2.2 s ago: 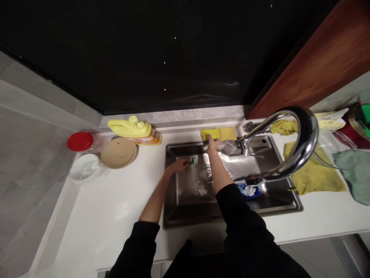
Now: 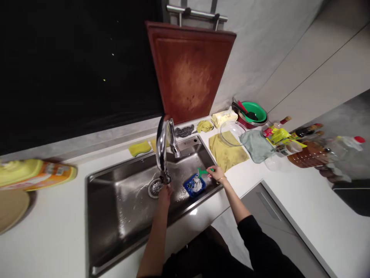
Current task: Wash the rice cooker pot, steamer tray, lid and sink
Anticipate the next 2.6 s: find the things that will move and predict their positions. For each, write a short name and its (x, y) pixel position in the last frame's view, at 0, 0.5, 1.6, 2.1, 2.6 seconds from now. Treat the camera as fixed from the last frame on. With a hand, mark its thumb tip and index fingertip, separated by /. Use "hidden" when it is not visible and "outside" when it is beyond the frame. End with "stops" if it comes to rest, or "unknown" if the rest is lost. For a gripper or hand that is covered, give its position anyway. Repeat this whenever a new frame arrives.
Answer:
green peeler: (203, 172) (246, 112) hidden hidden hidden
small crumpled yellow rag: (205, 126) (205, 126) (167, 185) (166, 188) (163, 185)
left hand: (168, 183)/(170, 183) (181, 177)/(184, 174) unknown
right hand: (206, 167)/(209, 169) (248, 113)/(245, 116) (161, 186)/(162, 182) (160, 181)/(160, 180) unknown

